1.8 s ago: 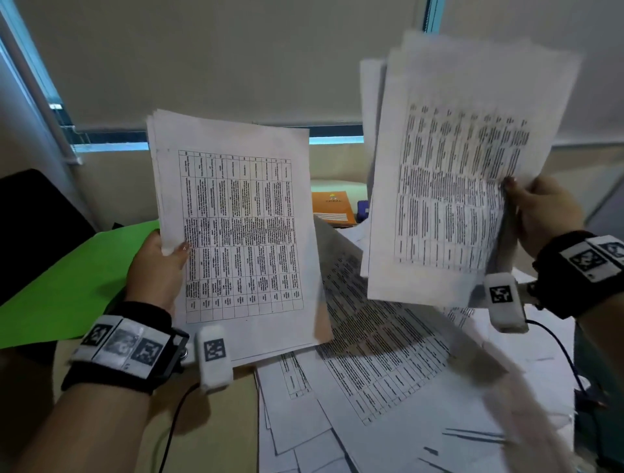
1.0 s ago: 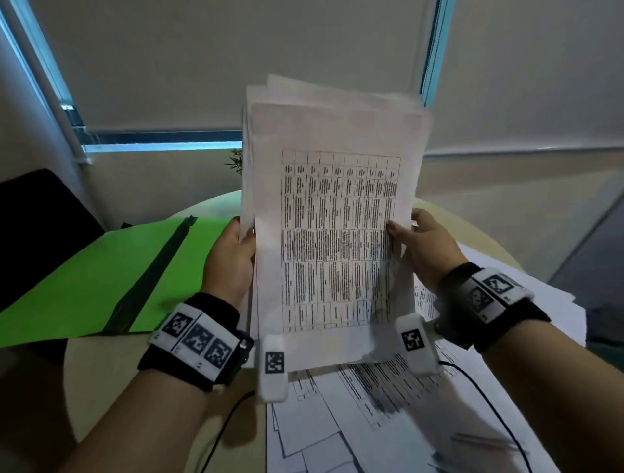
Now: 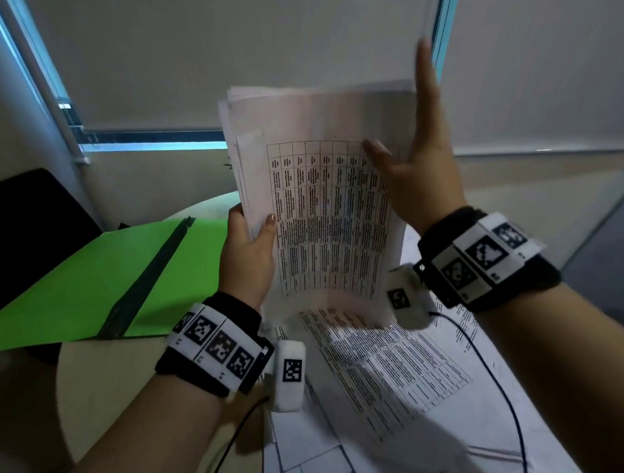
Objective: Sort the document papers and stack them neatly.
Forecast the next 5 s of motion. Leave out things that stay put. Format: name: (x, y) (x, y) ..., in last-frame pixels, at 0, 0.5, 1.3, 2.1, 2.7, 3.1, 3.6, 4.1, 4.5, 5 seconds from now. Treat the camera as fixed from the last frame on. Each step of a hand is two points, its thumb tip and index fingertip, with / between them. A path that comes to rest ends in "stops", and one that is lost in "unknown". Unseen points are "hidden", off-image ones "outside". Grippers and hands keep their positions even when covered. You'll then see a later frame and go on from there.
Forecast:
thick stack of printed papers: (324, 207) (329, 208) (298, 229) (240, 249) (227, 241) (240, 243) (225, 243) (228, 242) (233, 242) (238, 242)
sheet with printed table: (380, 356) (380, 356) (380, 356) (374, 341) (362, 337) (357, 341) (411, 318) (412, 321) (404, 319) (375, 322)
left hand: (268, 213)/(262, 204) (262, 221)/(266, 217) (236, 232)/(235, 228) (186, 253)/(189, 250) (173, 246)/(174, 242) (183, 247)/(184, 240) (171, 251)/(172, 245) (177, 247)/(178, 240) (179, 247)/(179, 237) (181, 244)/(182, 238)
right hand: (368, 142)/(420, 48) (378, 167)/(443, 108) (382, 239)/(384, 234) (410, 312)/(438, 317) (394, 314)/(430, 324) (394, 320)/(418, 326) (454, 283)/(471, 303) (445, 312)/(459, 284) (443, 300)/(467, 306) (418, 301)/(436, 305)

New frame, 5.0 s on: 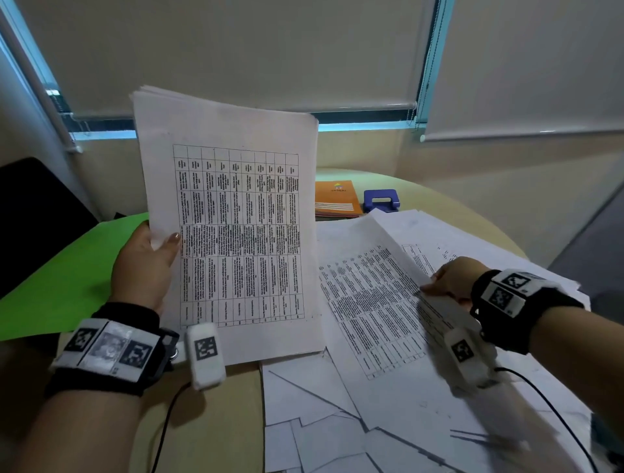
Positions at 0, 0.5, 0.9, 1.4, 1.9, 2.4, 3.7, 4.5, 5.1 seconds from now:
thick stack of printed papers: (234, 228) (208, 212) (219, 214) (226, 215) (230, 216) (238, 225) (326, 228) (259, 239) (240, 233)
sheet with printed table: (375, 307) (380, 288) (374, 311) (386, 298) (396, 300) (409, 269) (329, 228) hidden hidden
sheet with printed table: hidden hidden hidden (346, 349) (346, 349) (346, 349) (346, 349) (346, 349) (373, 302)
left hand: (176, 231)/(177, 225) (149, 218)/(150, 210) (159, 220)/(158, 211) (167, 219)/(167, 208) (174, 220)/(176, 215) (180, 225)/(182, 219) (265, 210)/(271, 213) (208, 242)/(207, 234) (189, 236)/(190, 229)
right hand: (419, 286)/(436, 290) (428, 265)/(443, 269) (406, 296)/(441, 298) (425, 278)/(451, 286) (435, 294)/(467, 295) (470, 253)/(474, 256) (383, 232)/(381, 221) (442, 289)/(466, 291) (413, 249)/(434, 268)

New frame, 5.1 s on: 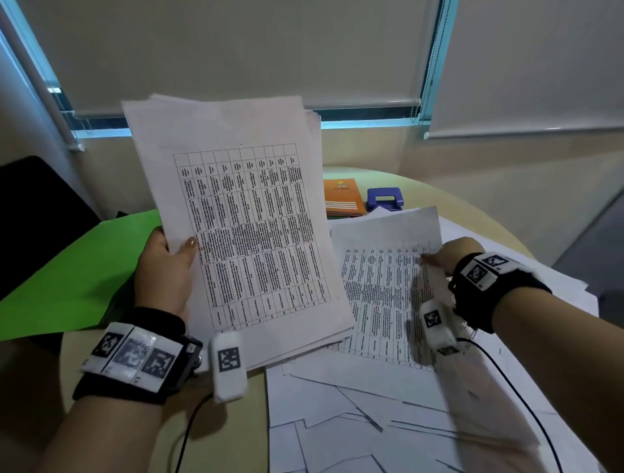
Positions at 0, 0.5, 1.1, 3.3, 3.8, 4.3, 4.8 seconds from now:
thick stack of printed papers: (244, 232) (243, 238) (220, 226) (161, 188) (167, 198) stops
sheet with printed table: (380, 304) (367, 304) (404, 262) (363, 281) (336, 294) (345, 296) (370, 295)
left hand: (192, 236)/(193, 228) (193, 241)/(194, 230) (166, 230)/(165, 226) (113, 193)/(102, 193) (116, 210)/(109, 198) stops
right hand: (418, 248)/(439, 268) (401, 278)/(424, 276) (453, 224)/(458, 234) (367, 234)/(363, 230) (335, 287)/(322, 251) (335, 290)/(323, 253) (373, 259)/(380, 251)

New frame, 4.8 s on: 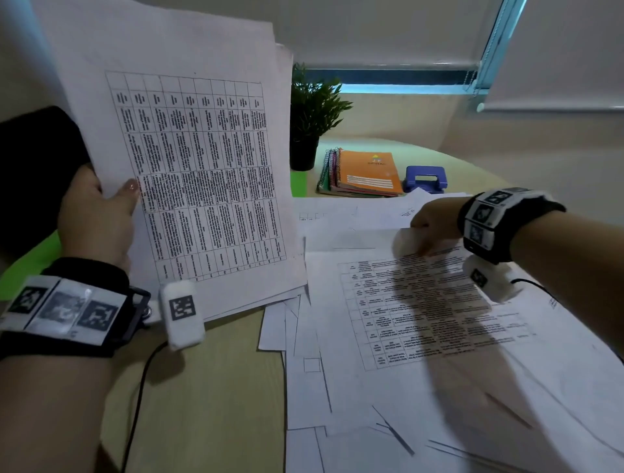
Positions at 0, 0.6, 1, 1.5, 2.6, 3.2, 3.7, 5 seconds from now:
thick stack of printed papers: (187, 166) (195, 165) (190, 164) (188, 164) (167, 152) (186, 161) (183, 162) (373, 187)
sheet with printed table: (429, 307) (440, 320) (439, 323) (428, 315) (379, 305) (380, 309) (376, 310) (385, 188)
left hand: (135, 176)/(128, 161) (143, 175)/(135, 157) (137, 176)/(130, 158) (135, 176)/(126, 156) (108, 161)/(107, 154) (126, 173)/(118, 154) (125, 174)/(116, 156) (296, 176)/(303, 176)
right hand: (411, 248)/(420, 240) (424, 289)/(424, 255) (426, 274)/(433, 261) (430, 264)/(431, 248) (398, 262)/(414, 248) (386, 282)/(412, 244) (400, 251)/(401, 253) (449, 193)/(449, 183)

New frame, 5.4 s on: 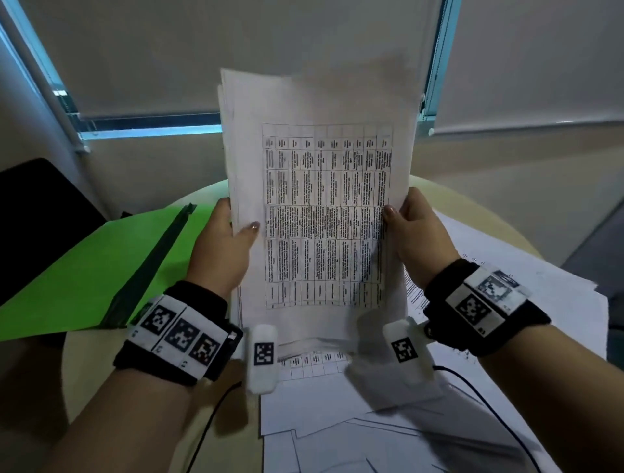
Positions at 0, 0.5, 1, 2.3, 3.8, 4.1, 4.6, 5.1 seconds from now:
thick stack of printed papers: (322, 210) (219, 211) (205, 218) (218, 211) (210, 209) (204, 208) (248, 211) (330, 235)
sheet with printed table: (327, 380) (342, 323) (327, 322) (341, 316) (351, 298) (392, 234) (344, 207) (335, 233)
left hand: (254, 217)/(251, 204) (172, 221)/(161, 208) (150, 232)/(143, 219) (158, 224)/(153, 211) (153, 222)/(147, 210) (147, 222)/(140, 210) (227, 220)/(227, 211) (255, 210)/(265, 220)
right hand: (382, 203)/(379, 202) (364, 282)/(393, 290) (341, 298)/(377, 286) (367, 291)/(406, 291) (396, 255)/(410, 263) (449, 229)/(452, 228) (411, 205)/(410, 204) (398, 229)/(394, 214)

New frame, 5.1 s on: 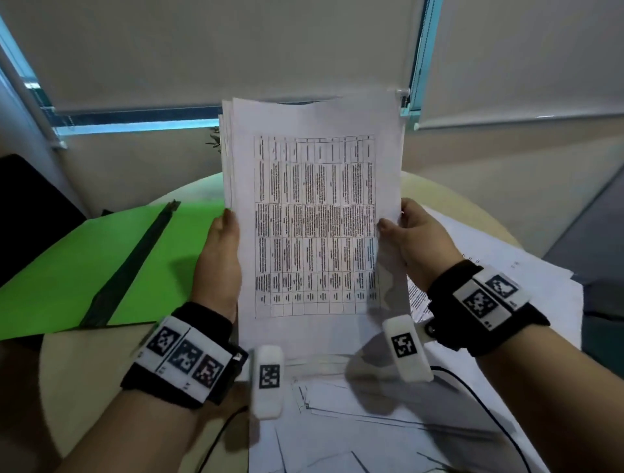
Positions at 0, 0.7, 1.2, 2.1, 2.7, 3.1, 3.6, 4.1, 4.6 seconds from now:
thick stack of printed papers: (314, 229) (235, 217) (200, 208) (210, 209) (178, 198) (186, 201) (193, 198) (171, 187) (180, 199)
sheet with printed table: (423, 243) (423, 243) (422, 291) (423, 291) (410, 287) (410, 288) (415, 288) (400, 284) (349, 311)
left hand: (236, 205)/(248, 215) (178, 229)/(173, 212) (144, 224)/(135, 202) (152, 225)/(149, 209) (120, 218)/(115, 202) (131, 218)/(126, 209) (136, 215)/(128, 202) (110, 210)/(105, 195) (121, 214)/(114, 202)
right hand: (382, 222)/(377, 208) (452, 234)/(472, 214) (439, 263)/(461, 219) (459, 237)/(480, 242) (457, 222)/(456, 212) (466, 243)/(467, 214) (480, 230)/(487, 233) (463, 202)/(464, 204) (392, 237)/(396, 230)

